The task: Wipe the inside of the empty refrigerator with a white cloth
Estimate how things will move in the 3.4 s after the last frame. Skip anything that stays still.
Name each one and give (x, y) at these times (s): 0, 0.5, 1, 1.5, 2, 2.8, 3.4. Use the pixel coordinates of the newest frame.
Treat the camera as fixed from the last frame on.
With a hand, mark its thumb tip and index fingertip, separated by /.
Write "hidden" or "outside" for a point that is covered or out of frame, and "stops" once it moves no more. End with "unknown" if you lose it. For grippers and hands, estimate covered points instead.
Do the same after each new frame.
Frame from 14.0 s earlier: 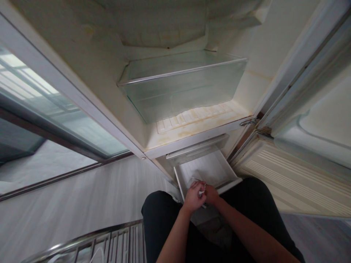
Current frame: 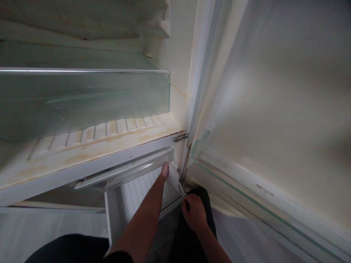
white cloth: hidden (182, 195) (159, 209) (157, 217) (165, 209) (164, 204) (167, 200)
right hand: (185, 201)/(184, 204) (184, 201)/(183, 203) (178, 205)/(178, 203) (164, 210)/(165, 205) (168, 205)/(169, 195) (162, 213)/(161, 213) (164, 207)/(165, 199)

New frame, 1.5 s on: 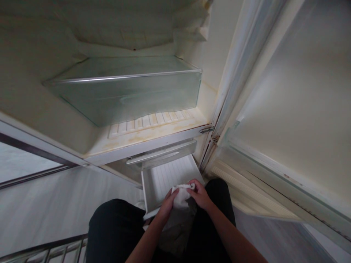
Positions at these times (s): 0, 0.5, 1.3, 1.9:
white cloth: (183, 195) (188, 190) (189, 185) (191, 182)
left hand: (178, 189)/(181, 189) (183, 193)/(182, 184) (190, 192)/(193, 186) (192, 186)/(190, 185)
right hand: (188, 190)/(189, 187) (191, 187)/(192, 179) (186, 193)/(185, 193) (188, 187)/(188, 182)

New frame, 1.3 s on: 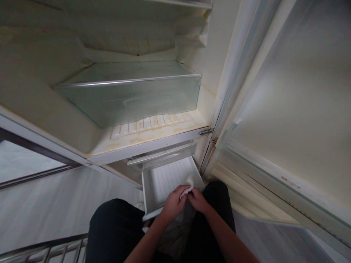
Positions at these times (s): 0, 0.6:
right hand: (185, 194)/(184, 194) (187, 189)/(187, 184)

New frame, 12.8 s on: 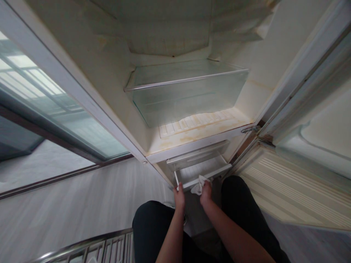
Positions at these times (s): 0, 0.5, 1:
white cloth: (199, 186) (193, 187) (192, 180)
right hand: (205, 181)/(202, 181) (198, 183)/(197, 183) (195, 173)/(194, 175)

